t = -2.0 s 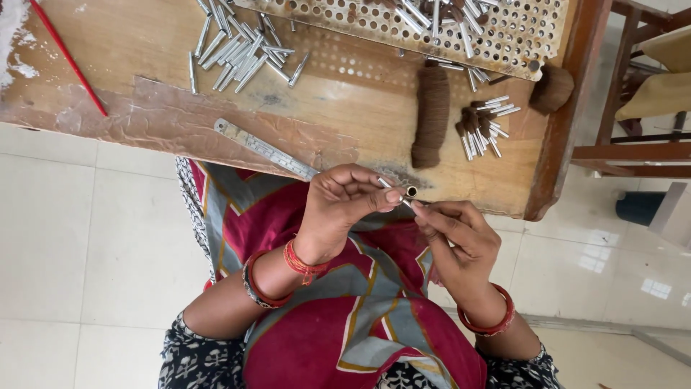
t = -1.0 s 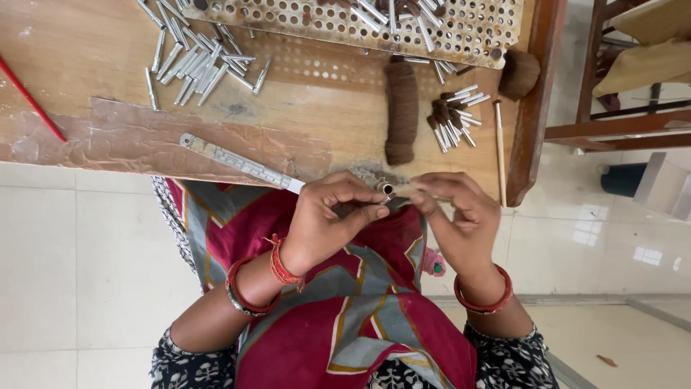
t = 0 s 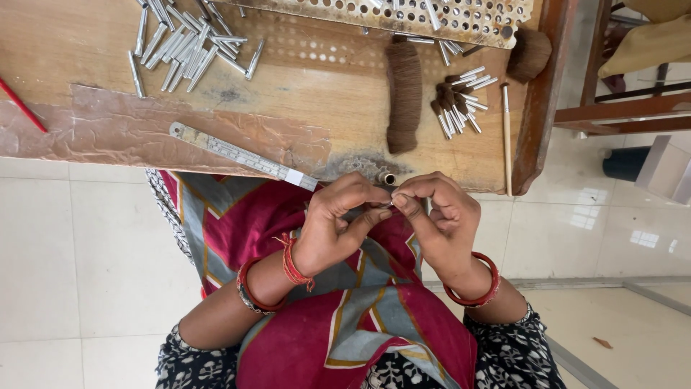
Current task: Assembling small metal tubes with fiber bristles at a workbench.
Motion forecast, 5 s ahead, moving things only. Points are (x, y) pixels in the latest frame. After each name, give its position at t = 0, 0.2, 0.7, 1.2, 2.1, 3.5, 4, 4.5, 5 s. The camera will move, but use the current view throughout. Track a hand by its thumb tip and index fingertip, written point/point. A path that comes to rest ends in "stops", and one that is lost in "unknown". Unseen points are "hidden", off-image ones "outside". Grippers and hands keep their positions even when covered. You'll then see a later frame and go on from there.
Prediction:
silver tube with bristles: (390, 202) (387, 200) (372, 199) (329, 195) (323, 194) (388, 206) hidden hidden hidden
left hand: (386, 214)/(387, 201) (384, 212)/(382, 197) (356, 243)/(368, 235) (275, 195)/(280, 172) (302, 198)/(282, 179) (387, 223)/(383, 208) (403, 145)/(409, 138) (402, 145)/(408, 139) (404, 152)/(403, 141)
right hand: (397, 197)/(404, 196) (396, 198)/(400, 193) (379, 208)/(381, 200) (340, 204)/(332, 189) (334, 206)/(329, 190) (398, 205)/(399, 203) (454, 175)/(434, 158) (434, 184)/(410, 164) (418, 175)/(415, 168)

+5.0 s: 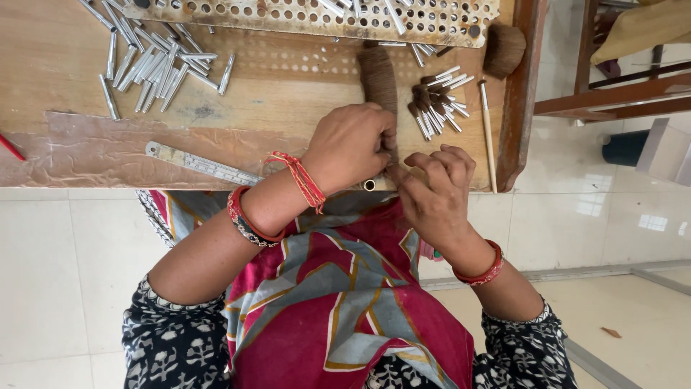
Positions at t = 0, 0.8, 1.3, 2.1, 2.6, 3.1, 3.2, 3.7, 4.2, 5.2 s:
small brown bristle tuft: (393, 162) (391, 175) (388, 178) (377, 212) (379, 217) (385, 189) (382, 186) (376, 188) (377, 195) (373, 182)
left hand: (382, 155)/(381, 145) (383, 155)/(381, 134) (352, 157)/(342, 142) (369, 217)/(367, 212) (372, 220)/(373, 221) (366, 193)/(372, 174) (368, 193)/(374, 174) (363, 198)/(369, 171) (362, 205)/(362, 156) (368, 200)/(359, 176)
right hand: (398, 177)/(395, 171) (399, 185)/(393, 178) (399, 192)/(388, 176) (385, 223)/(383, 211) (391, 222)/(389, 213) (391, 191)/(390, 180) (390, 192)/(390, 181) (382, 205)/(388, 172) (377, 208)/(385, 174) (380, 189)/(374, 172)

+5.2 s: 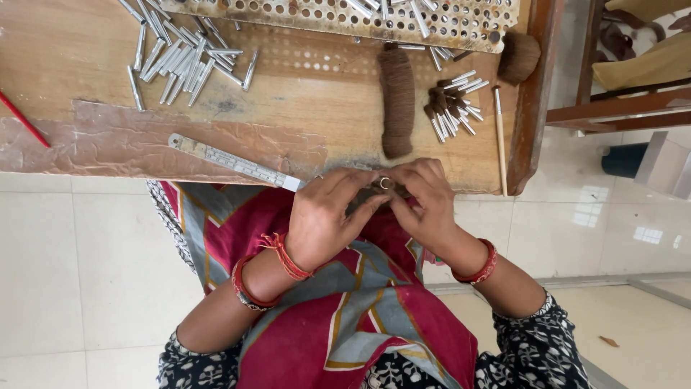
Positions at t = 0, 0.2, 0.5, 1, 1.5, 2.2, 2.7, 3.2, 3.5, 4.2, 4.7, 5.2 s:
silver metal tube: (229, 75) (229, 75) (229, 75) (229, 75) (229, 75) (229, 75) (229, 75) (229, 75) (229, 75) (302, 139) (387, 223) (386, 226)
small brown bristle tuft: (385, 183) (387, 183) (387, 179) (389, 176) (388, 179) (389, 213) (382, 219) (382, 229) (396, 213) (398, 206) (396, 225) (391, 227)
left hand: (381, 198)/(374, 175) (383, 198)/(375, 173) (381, 191)/(375, 174) (377, 190)/(375, 172) (380, 191)/(377, 172) (379, 217)/(387, 217) (376, 215)/(373, 218) (378, 232)/(378, 233) (308, 151)/(308, 145) (292, 147)/(293, 135) (372, 214)/(372, 210) (372, 218)/(374, 214)
right hand: (391, 190)/(386, 172) (392, 189)/(387, 172) (391, 188)/(387, 169) (388, 193)/(389, 162) (393, 179)/(393, 170) (399, 217)/(396, 209) (400, 224)/(389, 196) (395, 230)/(390, 221) (402, 223)/(397, 213) (404, 220)/(399, 212) (408, 225)/(406, 217) (396, 228)/(399, 218)

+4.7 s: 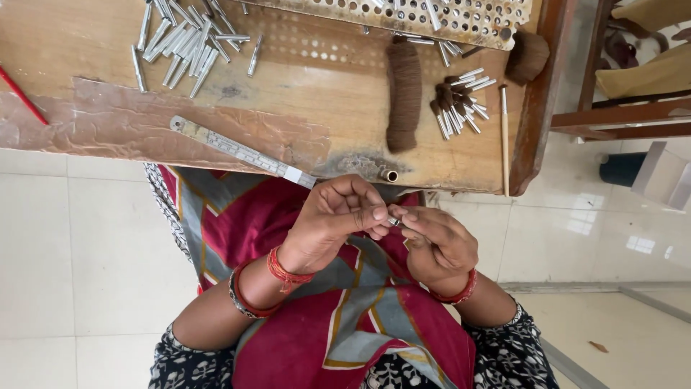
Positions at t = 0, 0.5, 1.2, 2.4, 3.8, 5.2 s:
wooden stick with metal tip: (505, 140) (505, 140) (505, 140) (505, 140) (505, 141) (470, 172)
silver metal tube: (392, 220) (390, 223) (388, 212) (389, 212) (353, 162) (367, 161)
left hand: (377, 211)/(377, 207) (377, 215)/(379, 211) (374, 206)/(373, 202) (371, 210)/(369, 202) (353, 167)/(353, 158) (362, 169)/(365, 153)
right hand: (412, 223)/(411, 215) (400, 225)/(404, 216) (401, 219)/(398, 200) (399, 230)/(410, 203) (504, 135)/(527, 108) (464, 169)/(464, 148)

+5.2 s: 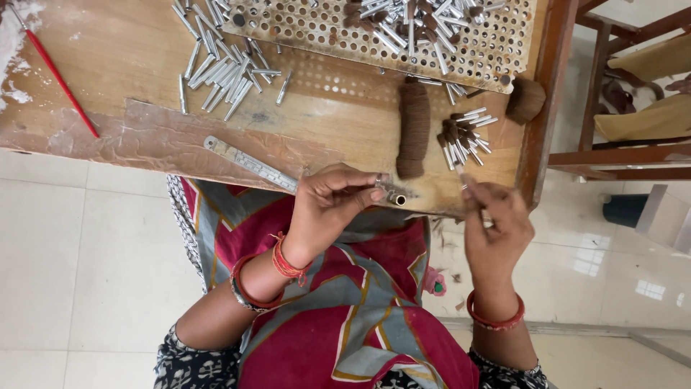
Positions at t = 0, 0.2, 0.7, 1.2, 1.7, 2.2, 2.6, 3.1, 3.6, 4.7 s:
wooden stick with metal tip: (475, 200) (509, 174) stops
silver metal tube: (380, 186) (396, 200) (402, 210) (403, 214) (398, 215) (376, 217) (325, 213) (319, 206) (321, 216) (370, 227)
left hand: (375, 193)/(378, 178) (390, 213)/(391, 197) (396, 225)/(396, 213) (399, 230)/(396, 219) (395, 230)/(394, 219) (365, 255)/(374, 241) (300, 211)/(303, 190) (296, 211)/(304, 188) (333, 227)/(317, 200) (373, 241)/(368, 234)
right hand: (469, 197)/(469, 177) (505, 175)/(508, 161) (405, 218)/(406, 209) (410, 217)/(411, 214) (407, 216)/(409, 213) (385, 228)/(387, 224) (350, 221)/(345, 207) (347, 217)/(339, 205) (351, 228)/(353, 216) (380, 225)/(381, 224)

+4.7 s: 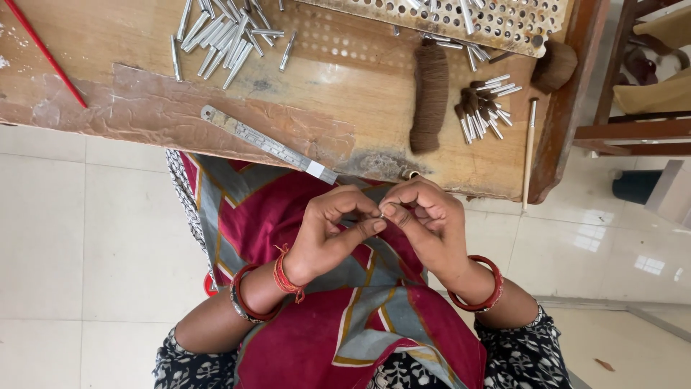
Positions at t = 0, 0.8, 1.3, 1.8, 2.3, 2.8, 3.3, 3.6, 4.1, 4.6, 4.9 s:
small brass cup mold: (412, 175) (412, 175) (412, 175) (412, 175) (412, 175) (412, 175) (412, 175) (412, 175) (412, 175) (423, 179) (423, 184)
silver metal tube: (382, 214) (517, 126) (544, 97) stops
small brown bristle tuft: hidden hidden hidden (431, 166) (431, 178) (427, 177) (425, 193) (418, 208) (417, 213) (429, 185) (424, 183)
left hand: (382, 226)/(376, 218) (424, 142)/(433, 137) (424, 156)/(433, 152) (422, 159)/(427, 150) (425, 163)/(433, 145) (434, 144)/(427, 127) (406, 211)/(406, 188) (406, 210)/(410, 205) (408, 216)/(413, 220) (411, 186)/(420, 169) (409, 190)/(423, 174)
right hand: (390, 209)/(391, 208) (507, 137)/(509, 122) (456, 187)/(434, 168) (437, 186)/(432, 172) (432, 191)/(430, 181) (431, 190)/(428, 173) (427, 209)/(427, 196) (425, 218)/(426, 209) (433, 221)/(430, 211) (435, 188)/(435, 179) (429, 191)/(432, 177)

